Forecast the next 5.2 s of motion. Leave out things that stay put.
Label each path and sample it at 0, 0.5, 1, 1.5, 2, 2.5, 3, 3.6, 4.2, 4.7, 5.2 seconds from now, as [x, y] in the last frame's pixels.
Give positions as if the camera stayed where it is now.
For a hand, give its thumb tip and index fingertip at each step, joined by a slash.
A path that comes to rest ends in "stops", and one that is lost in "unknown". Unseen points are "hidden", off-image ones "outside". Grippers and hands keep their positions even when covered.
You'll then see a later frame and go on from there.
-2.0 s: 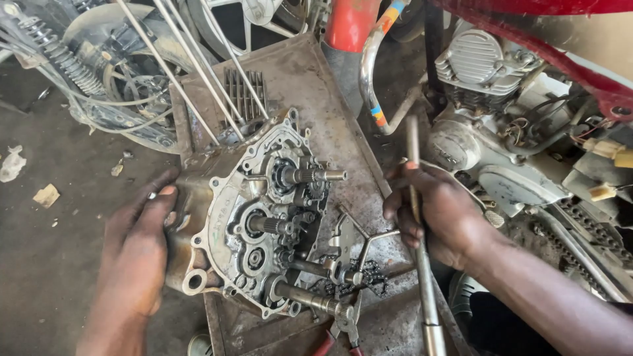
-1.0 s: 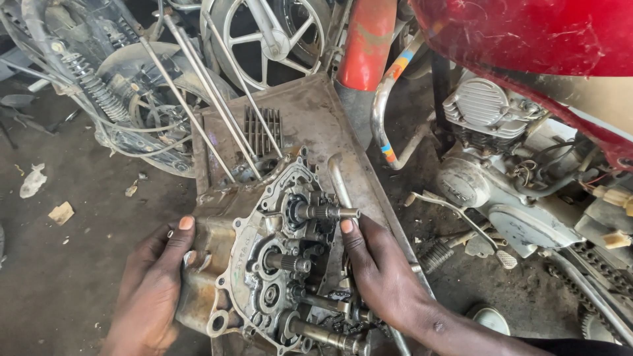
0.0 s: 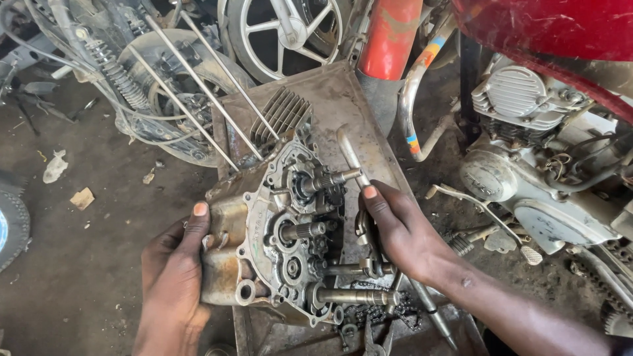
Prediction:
metal engine crankcase with shafts and long studs: [275, 229] [265, 230] [265, 230] [262, 228] [259, 228] [257, 226] [252, 228] [254, 225] [260, 223] stops
L-shaped steel socket wrench: [392, 235] [444, 251] [412, 298] [421, 292] [435, 281] [416, 297] [404, 304] [423, 284] [405, 299] [404, 306] [407, 273]
left hand: [207, 205]/[219, 214] [198, 205]/[213, 214] [200, 205]/[211, 219] [198, 203]/[209, 215] [194, 201]/[212, 208] [193, 202]/[208, 206] [190, 202]/[196, 205] [191, 201]/[201, 204] [198, 197]/[207, 202] [193, 202]/[203, 210] [192, 200]/[214, 207]
right hand: [368, 186]/[375, 221] [429, 238]/[407, 234] [396, 293]/[379, 243] [403, 283]/[404, 223] [427, 268]/[434, 204] [396, 283]/[393, 228] [385, 286]/[374, 233] [409, 271]/[409, 213] [388, 289]/[378, 232] [389, 293]/[378, 237] [375, 213]/[382, 191]

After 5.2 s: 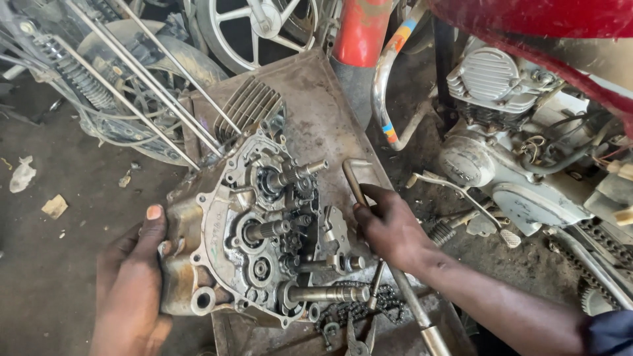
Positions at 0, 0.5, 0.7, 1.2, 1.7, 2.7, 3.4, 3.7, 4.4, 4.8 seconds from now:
metal engine crankcase with shafts and long studs: [237, 227] [242, 229] [243, 232] [260, 239] [257, 237] [244, 228] [222, 213] [214, 215] [213, 217] [205, 216]
L-shaped steel socket wrench: [394, 265] [364, 246] [361, 245] [360, 243] [360, 243] [360, 243] [360, 243] [360, 243] [358, 247] [372, 242]
finned engine cylinder block: [249, 109] [249, 109] [249, 109] [249, 109] [265, 107] [311, 119] stops
left hand: [161, 208]/[187, 214] [166, 204]/[192, 220] [163, 206]/[191, 215] [180, 216]/[199, 222] [171, 218]/[200, 237] [171, 210]/[190, 219] [172, 193]/[161, 202] [149, 197]/[159, 202] [139, 193]/[156, 214] [132, 191]/[155, 198]
right hand: [356, 209]/[363, 185] [329, 198]/[328, 202] [342, 203]/[333, 202] [329, 137]/[319, 85] [300, 124]/[256, 82] [346, 173]/[339, 155] [311, 221]/[311, 193] [311, 224]/[305, 186] [361, 256]/[361, 247] [351, 244]/[352, 245]

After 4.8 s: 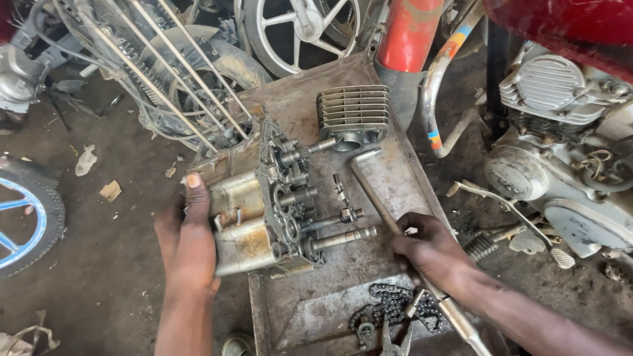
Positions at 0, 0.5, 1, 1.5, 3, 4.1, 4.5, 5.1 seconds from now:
metal engine crankcase with shafts and long studs: [255, 202] [254, 205] [246, 203] [246, 200] [242, 202] [241, 202] [236, 202] [235, 198]
L-shaped steel socket wrench: [405, 245] [424, 225] [416, 247] [443, 223] [436, 220] [399, 253] [465, 194] [429, 217]
left hand: [198, 173]/[212, 183] [200, 176]/[217, 180] [190, 177]/[215, 183] [189, 178]/[212, 186] [187, 178]/[205, 189] [187, 185]/[193, 197] [178, 185]/[165, 204] [179, 192]/[154, 213]
right hand: [387, 242]/[388, 244] [415, 238]/[421, 267] [403, 259]/[423, 297] [445, 238]/[421, 270] [439, 232]/[410, 270] [400, 257]/[383, 289] [463, 204]/[431, 240] [430, 231]/[401, 270]

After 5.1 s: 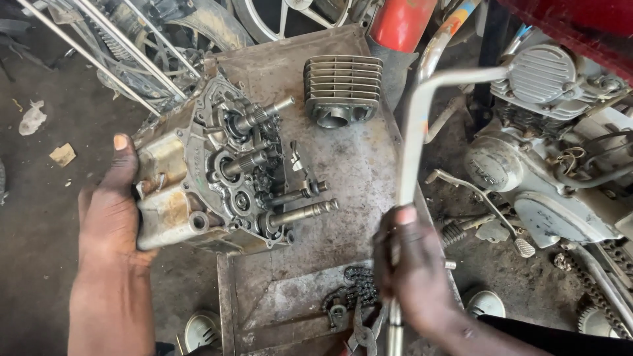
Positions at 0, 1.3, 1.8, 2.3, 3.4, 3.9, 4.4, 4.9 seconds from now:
L-shaped steel socket wrench: [405, 198] [393, 198] [389, 202] [364, 212] [375, 216] [377, 217] [374, 216] [388, 208]
left hand: [139, 153]/[109, 175] [141, 140]/[122, 169] [138, 147]/[150, 154] [121, 137]/[148, 152] [119, 141]/[148, 154] [122, 142]/[144, 161] [136, 156]/[150, 154] [139, 148]/[151, 161]
right hand: [411, 210]/[378, 247] [398, 201]/[385, 240] [396, 212]/[382, 247] [368, 228]/[369, 259] [376, 225]/[374, 258] [378, 227]/[371, 259] [372, 230]/[367, 260] [394, 213]/[381, 256]

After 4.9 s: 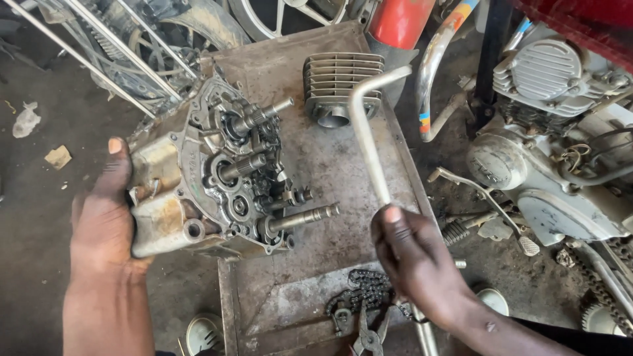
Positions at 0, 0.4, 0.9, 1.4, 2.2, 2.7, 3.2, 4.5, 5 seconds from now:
L-shaped steel socket wrench: [386, 203] [360, 236] [358, 241] [353, 232] [422, 164] [420, 156] [409, 158] [345, 240] [347, 236]
left hand: [131, 145]/[144, 159] [130, 140]/[149, 154] [120, 139]/[148, 151] [121, 134]/[146, 148] [110, 134]/[150, 140] [107, 139]/[151, 138] [118, 137]/[149, 149] stops
right hand: [392, 208]/[379, 251] [357, 243]/[359, 273] [352, 244]/[360, 277] [347, 238]/[362, 267] [425, 172]/[394, 211] [417, 167]/[391, 203] [414, 171]/[388, 209] [351, 242]/[354, 287] [354, 237]/[356, 285]

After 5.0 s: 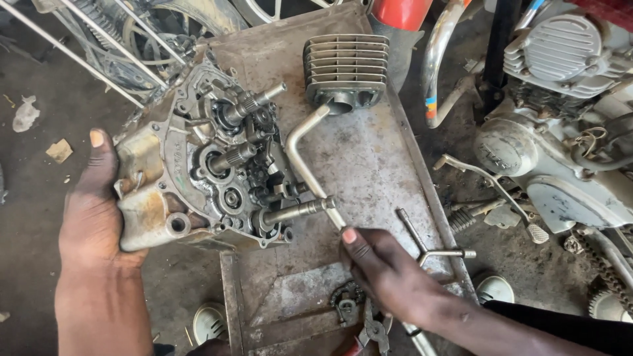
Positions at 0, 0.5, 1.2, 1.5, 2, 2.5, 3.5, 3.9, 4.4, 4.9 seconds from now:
L-shaped steel socket wrench: [344, 229] [349, 228] [413, 160] [357, 223] [365, 228] [369, 228] [364, 220] [344, 250] [351, 249] [345, 237]
right hand: [351, 230]/[354, 278] [354, 229]/[357, 275] [417, 169]/[390, 209] [361, 231]/[369, 271] [365, 237]/[371, 269] [367, 240]/[374, 269] [368, 232]/[361, 265] [340, 257]/[352, 291] [343, 252]/[345, 284] [343, 243]/[349, 278]

